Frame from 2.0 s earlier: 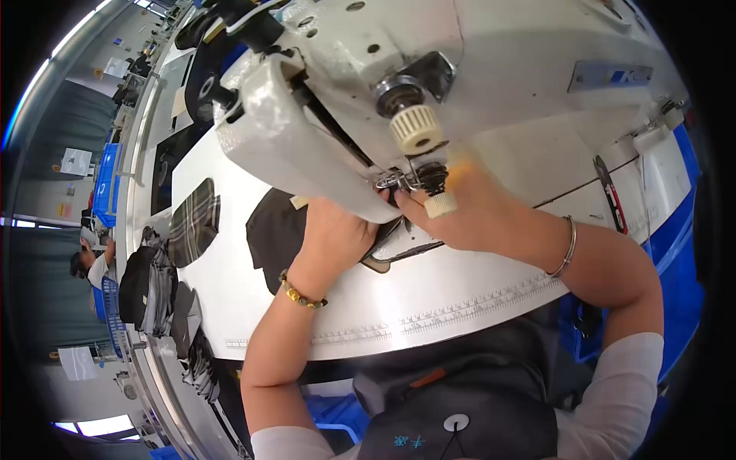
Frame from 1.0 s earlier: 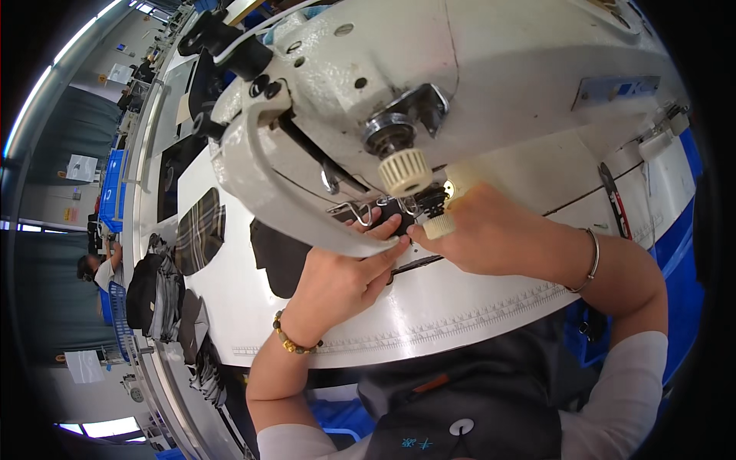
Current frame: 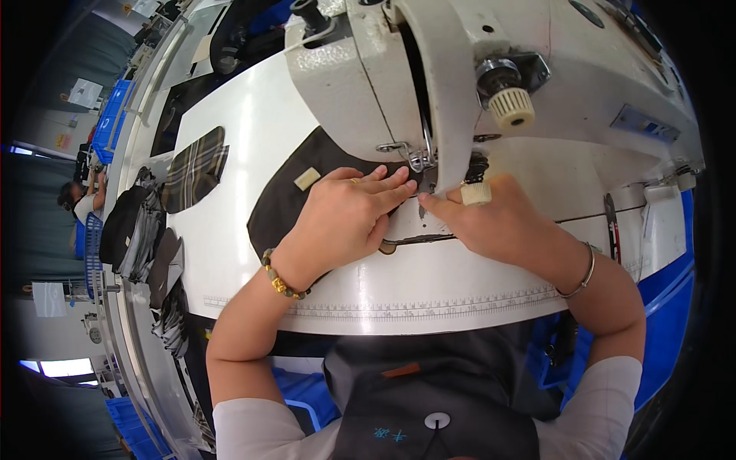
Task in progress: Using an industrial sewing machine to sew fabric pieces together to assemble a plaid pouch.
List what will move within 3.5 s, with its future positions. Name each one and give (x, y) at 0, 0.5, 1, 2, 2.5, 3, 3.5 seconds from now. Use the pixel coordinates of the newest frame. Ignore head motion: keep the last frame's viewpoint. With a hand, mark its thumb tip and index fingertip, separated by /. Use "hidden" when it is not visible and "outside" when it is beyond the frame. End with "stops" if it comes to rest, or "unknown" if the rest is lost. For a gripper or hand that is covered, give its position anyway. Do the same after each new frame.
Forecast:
black fabric pouch panel: (313, 195) (362, 240) (370, 242) (369, 209) (368, 198) (350, 184) (323, 196)
left hand: (379, 211)/(407, 185) (415, 288)/(405, 213) (396, 331)/(399, 324) (401, 275)/(417, 233) (391, 223)/(401, 205) (377, 203)/(386, 188) (394, 219)/(403, 193)
right hand: (451, 216)/(428, 206) (449, 215)/(450, 212) (448, 238)/(460, 237) (430, 318)/(422, 291) (428, 270)/(432, 253) (432, 274)/(438, 261) (435, 281)/(444, 272)

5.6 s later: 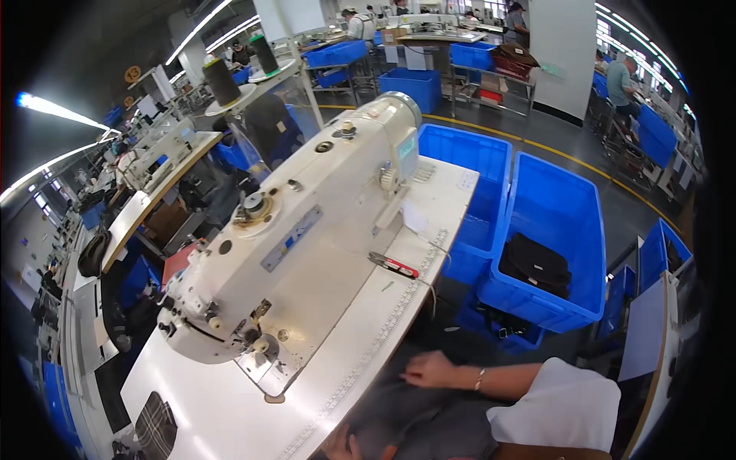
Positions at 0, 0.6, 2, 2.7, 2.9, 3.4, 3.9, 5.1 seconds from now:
plaid fabric piece: (155, 426) (155, 426) (155, 426) (260, 413) (260, 411) (265, 415) (325, 403) (282, 406)
black fabric lining piece: outside outside outside outside outside (179, 441) (270, 422) (302, 440)
left hand: (351, 436)/(343, 424) (332, 430)/(327, 427) outside (278, 420)/(264, 408) (221, 457)/(198, 448) (196, 458)/outside (286, 402)/(257, 372) (290, 443)/(280, 432)
right hand: (410, 371)/(419, 369) (386, 384)/(409, 382) (393, 388)/(419, 377) (333, 412)/(294, 410) (336, 402)/(298, 391) (306, 389)/(299, 366) (302, 385)/(296, 375) (300, 401)/(303, 394)

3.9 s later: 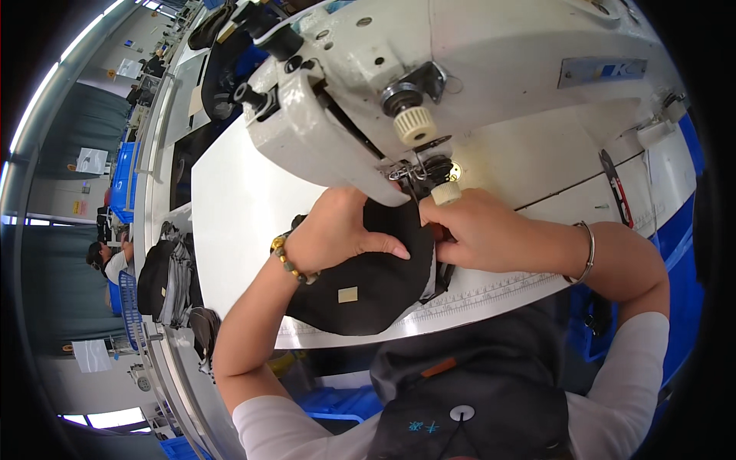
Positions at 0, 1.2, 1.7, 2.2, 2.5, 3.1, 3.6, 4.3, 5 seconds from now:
plaid fabric piece: (438, 279) (387, 250) (475, 323) (483, 292) (496, 292) (500, 295) (506, 293) (510, 293) (470, 298)
black fabric lining piece: (362, 270) (385, 316) (398, 321) (401, 303) (417, 307) (420, 311) (429, 311) (435, 310) (395, 290)
left hand: (398, 256)/(385, 197) (369, 313)/(366, 288) (378, 345)/(390, 317) (408, 267)/(397, 260) (409, 271)/(402, 260) (415, 273)/(400, 265) (423, 268)/(414, 260) (426, 273)/(417, 260) (373, 236)/(367, 234)
right hand: (435, 248)/(436, 232) (423, 275)/(432, 265) (435, 309)/(442, 297) (437, 256)/(449, 245) (437, 253)/(451, 244) (437, 256)/(458, 245) (433, 254)/(447, 245) (437, 263)/(448, 253) (434, 253)/(452, 247)

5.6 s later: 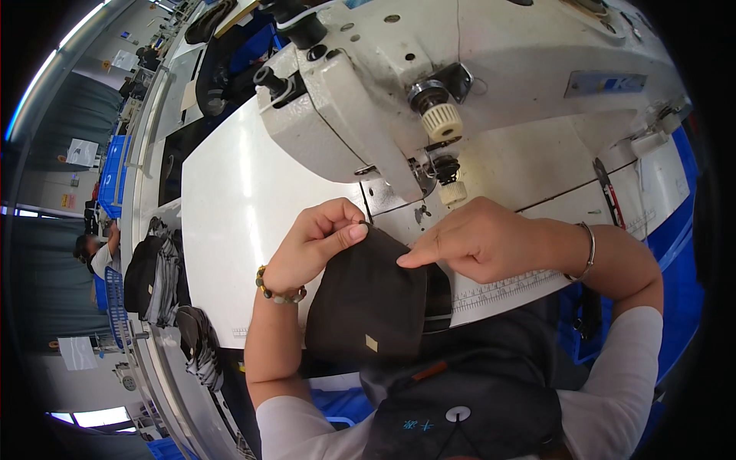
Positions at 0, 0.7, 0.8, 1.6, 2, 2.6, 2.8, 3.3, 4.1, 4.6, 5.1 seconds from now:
plaid fabric piece: (437, 301) (367, 290) (365, 290) (364, 285) (378, 272) (367, 271) (365, 269) (370, 270) hidden hidden (386, 292)
black fabric lining piece: (368, 297) (349, 243) (350, 243) (345, 237) (317, 230) (303, 227) (299, 226) (302, 226) (311, 233) (308, 231) (329, 249)
left hand: (365, 227)/(361, 232) (381, 171)/(382, 157) (376, 177)/(379, 165) (358, 173)/(360, 151) (367, 235)/(392, 204) (388, 200)/(386, 191) (392, 201)/(383, 195) (391, 207)/(399, 198) (389, 225)/(399, 216) (379, 218)/(394, 201) (377, 236)/(402, 213)
right hand: (437, 264)/(410, 264) (435, 230)/(417, 210) (435, 229)/(423, 214) (439, 221)/(441, 218) (437, 228)/(437, 220) (435, 236)/(409, 215) (433, 235)/(410, 215) (436, 237)/(408, 211) (438, 237)/(430, 226) (438, 233)/(438, 228) (432, 264)/(411, 239)

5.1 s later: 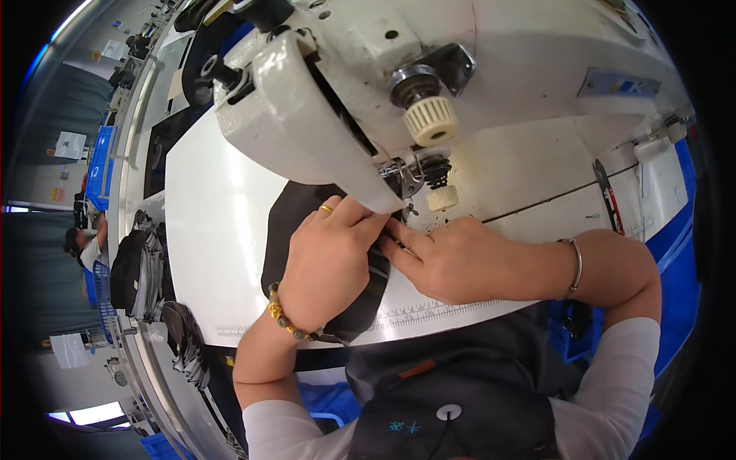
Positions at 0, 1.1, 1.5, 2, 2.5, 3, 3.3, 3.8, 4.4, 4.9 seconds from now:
black fabric lining piece: (311, 247) (342, 243) (350, 241) (345, 228) (351, 236) (342, 221) (322, 210) (318, 212) (316, 205) (296, 195)
left hand: (361, 235)/(388, 211) (374, 287)/(392, 239) (395, 302)/(413, 252) (392, 281)/(409, 228) (399, 295)/(411, 251) (397, 271)/(412, 228) (393, 230)/(400, 202) (380, 250)/(401, 234) (383, 244)/(406, 222) (370, 203)/(378, 189)
right hand: (419, 264)/(398, 237) (418, 321)/(406, 277) (429, 303)/(431, 287) (431, 293)/(427, 271) (436, 304)/(436, 287) (436, 291)/(432, 270) (428, 263)/(427, 243) (431, 280)/(418, 260) (429, 273)/(427, 256) (423, 244)/(411, 222)

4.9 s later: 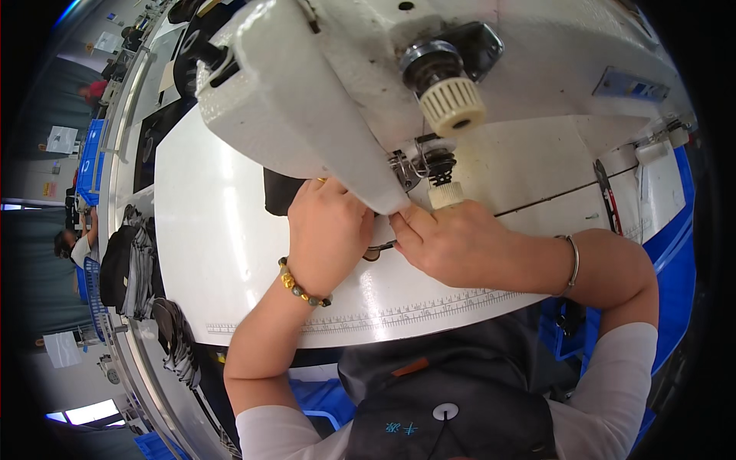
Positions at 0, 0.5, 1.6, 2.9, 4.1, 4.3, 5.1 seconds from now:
black fabric lining piece: (287, 190) (285, 186) (287, 191) (287, 195) (264, 204) (316, 271) (373, 310)
left hand: (364, 199)/(374, 184) (370, 201)/(377, 185) (366, 219)/(382, 201) (365, 221)/(379, 201) (348, 206)/(347, 180) (359, 242)/(325, 221) (373, 268)/(362, 243)
right hand: (419, 242)/(407, 219) (419, 250)/(398, 229) (422, 248)/(399, 222) (416, 244)/(409, 230) (402, 254)/(411, 222) (401, 273)/(406, 220) (405, 263)/(420, 250)

